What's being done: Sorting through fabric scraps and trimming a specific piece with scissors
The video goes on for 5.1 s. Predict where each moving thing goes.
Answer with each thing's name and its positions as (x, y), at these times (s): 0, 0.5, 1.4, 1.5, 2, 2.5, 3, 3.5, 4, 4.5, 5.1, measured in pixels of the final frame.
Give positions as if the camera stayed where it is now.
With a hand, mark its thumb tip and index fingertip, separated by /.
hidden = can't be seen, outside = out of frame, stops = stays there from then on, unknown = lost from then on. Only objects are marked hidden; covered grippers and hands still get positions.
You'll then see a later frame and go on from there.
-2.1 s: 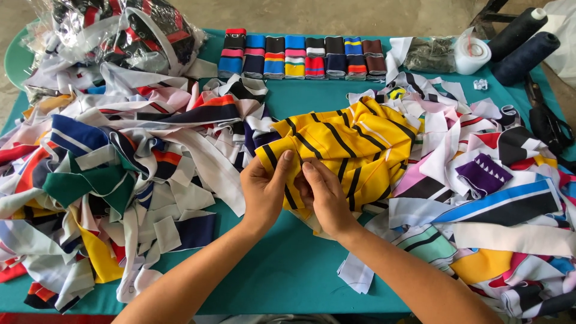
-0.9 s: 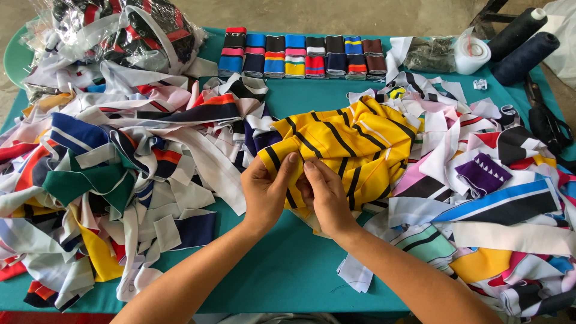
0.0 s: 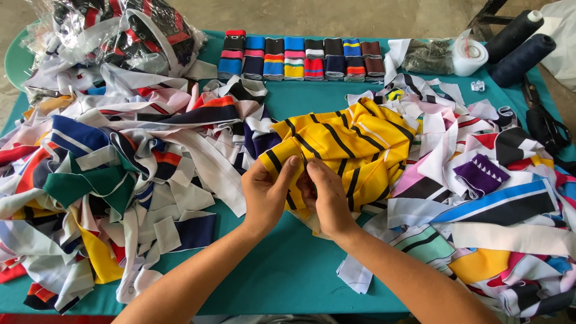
narrow yellow strip with black stripe: (285, 173) (287, 174) (289, 176) (288, 176) (290, 176) (291, 177) (293, 176) (293, 178) (294, 179) (295, 187) (286, 188)
small thread snips: hidden hidden hidden hidden (309, 164) (311, 161) (312, 159) (312, 158) (314, 158) (334, 161) (308, 163)
left hand: (300, 156)/(297, 155) (302, 159)/(301, 160) (299, 156)/(304, 163) (299, 157)/(304, 164) (303, 157)/(305, 160) (304, 158)/(306, 162) (304, 161)/(305, 168) (304, 163)/(304, 172) (304, 162)/(304, 174) (302, 156)/(301, 169) (282, 145)/(280, 144)
right hand: (309, 155)/(302, 182) (310, 157)/(305, 185) (310, 159)/(305, 181) (310, 159)/(305, 182) (313, 159)/(308, 184) (313, 160)/(309, 184) (316, 159)/(312, 182) (315, 159)/(312, 183) (317, 156)/(315, 183) (334, 146)/(322, 167) (309, 166)/(305, 156)

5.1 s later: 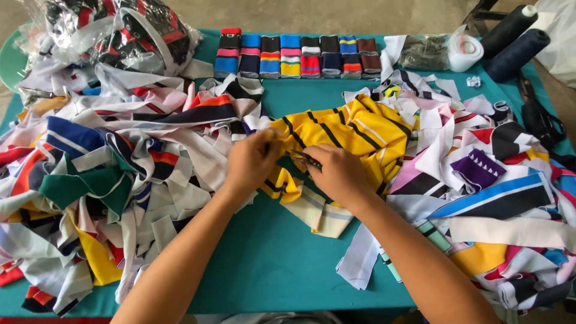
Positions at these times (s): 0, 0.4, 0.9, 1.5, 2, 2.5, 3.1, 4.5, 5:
yellow cloth with black stripes: (354, 138) (354, 138) (354, 138) (354, 138) (354, 138) (354, 138) (354, 138) (343, 145) (340, 140)
narrow yellow strip with black stripe: (284, 184) (289, 184) (287, 184) (287, 188) (290, 185) (315, 172) (218, 110) (216, 142) (220, 170)
small thread snips: (306, 159) (340, 146) (312, 151) (435, 87) (401, 99) (362, 114) (438, 98) hidden (383, 108)
left hand: (280, 142)/(278, 141) (288, 158)/(295, 145) (288, 157)/(291, 150) (287, 157)/(292, 149) (284, 147)/(293, 130) (312, 193)/(329, 199) (143, 94)/(145, 67) (312, 186)/(311, 139) (204, 110)/(204, 104)
right hand: (307, 162)/(303, 152) (322, 138)/(314, 136) (306, 153)/(305, 137) (415, 79)/(418, 78) (303, 154)/(308, 131) (329, 115)/(338, 121) (407, 90)/(414, 97) (336, 141)/(324, 143) (368, 110)/(363, 112)

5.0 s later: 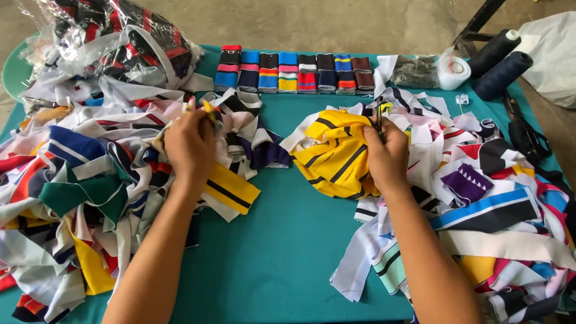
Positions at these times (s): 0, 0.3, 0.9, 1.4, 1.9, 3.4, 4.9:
yellow cloth with black stripes: (338, 153) (338, 154) (339, 153) (337, 154) (335, 153) (330, 160) (286, 150)
narrow yellow strip with black stripe: (220, 180) (218, 181) (222, 183) (219, 182) (220, 184) (203, 169) (203, 169)
small thread snips: (379, 123) (380, 122) (377, 122) (375, 125) (371, 129) (360, 140) (346, 145)
navy and orange-red fabric strip: (148, 123) (161, 104) (238, 133) (216, 114) (205, 116) (199, 119) (199, 119)
left hand: (207, 121)/(207, 116) (140, 116)/(153, 111) (234, 138)/(224, 120) (202, 112)/(213, 122) (201, 119)/(193, 116) (251, 144)/(264, 161) (216, 114)/(226, 118)
right hand: (365, 124)/(360, 126) (368, 124)/(362, 125) (366, 125)/(359, 126) (364, 125)/(358, 126) (361, 127)/(355, 129) (335, 139)/(345, 140) (342, 140)/(336, 136)

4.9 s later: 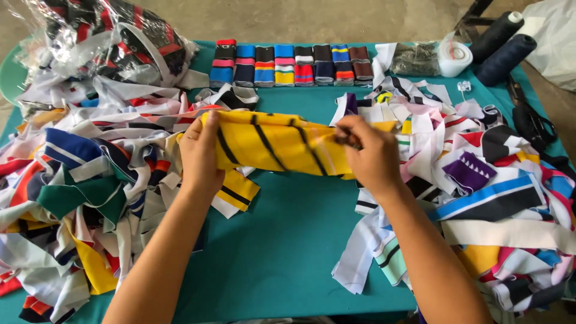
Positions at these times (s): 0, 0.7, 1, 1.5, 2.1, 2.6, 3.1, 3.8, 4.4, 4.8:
yellow cloth with black stripes: (284, 144) (312, 145) (316, 148) (292, 145) (298, 143) (295, 145) (291, 146) (284, 148) (280, 146) (272, 161)
small thread snips: (347, 138) (388, 122) (389, 129) (335, 155) (405, 111) (325, 162) (351, 154) (341, 150) (366, 141) (385, 137)
left hand: (214, 110)/(224, 114) (298, 182)/(284, 152) (251, 136)/(257, 142) (270, 143)/(243, 97) (218, 108)/(228, 101) (298, 174)/(294, 172) (304, 186)/(286, 189) (241, 133)/(260, 123) (235, 124)/(262, 123) (275, 162)/(274, 145)
right hand: (343, 133)/(336, 128) (368, 118)/(361, 121) (346, 142)/(366, 117) (309, 173)/(325, 155) (387, 104)/(385, 107) (329, 166)/(330, 159) (328, 159)/(327, 166) (322, 160)/(321, 163) (346, 149)/(346, 152) (372, 141)/(365, 145)

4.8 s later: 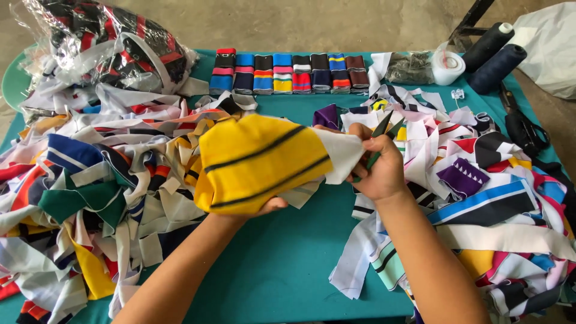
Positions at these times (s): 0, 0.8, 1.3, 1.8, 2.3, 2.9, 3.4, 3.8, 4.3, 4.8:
yellow cloth with black stripes: (267, 164) (270, 153) (264, 154) (264, 146) stops
small thread snips: (377, 140) (353, 135) (337, 142) (330, 144) (327, 151) (336, 154) (326, 161) (335, 158) (308, 164) (310, 165)
left hand: (271, 165)/(270, 148) (239, 139)/(260, 131) (268, 144)/(276, 142) (271, 124)/(280, 128) (292, 134)/(288, 128) (292, 132)/(291, 126) (293, 131)/(296, 133) (287, 130)/(283, 126) (292, 135)/(289, 128) (289, 130)/(287, 126)
right hand: (365, 143)/(358, 148) (334, 136)/(331, 140) (321, 147)/(319, 151) (306, 144)/(315, 148) (304, 145)/(313, 157) (320, 149)/(324, 156) (309, 155)/(313, 161) (329, 154)/(318, 153) (312, 150)/(302, 185) (316, 154)/(304, 182)

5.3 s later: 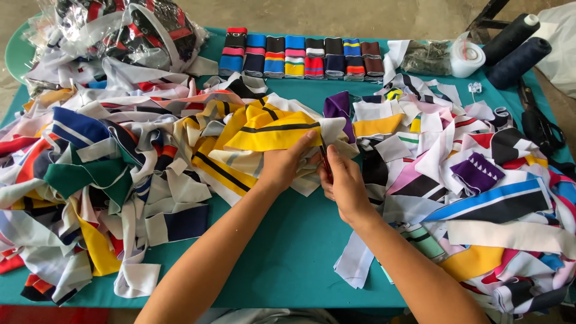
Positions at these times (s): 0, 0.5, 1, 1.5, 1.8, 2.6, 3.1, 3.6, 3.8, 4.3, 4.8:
left hand: (313, 129)/(306, 123) (316, 131)/(307, 125) (318, 133)/(309, 125) (316, 134)/(307, 124) (317, 133)/(308, 122) (314, 131)/(304, 123) (322, 136)/(312, 133) (331, 139)/(317, 136) (332, 143)/(316, 136) (332, 138)/(320, 138) (336, 143)/(325, 145)
right hand: (331, 145)/(316, 176) (333, 145)/(316, 165) (333, 146)/(320, 166) (337, 146)/(319, 165) (335, 146)/(316, 166) (334, 149)/(311, 171) (338, 146)/(313, 164) (339, 148)/(319, 166) (339, 148)/(321, 167) (340, 148)/(319, 167) (342, 148)/(324, 169)

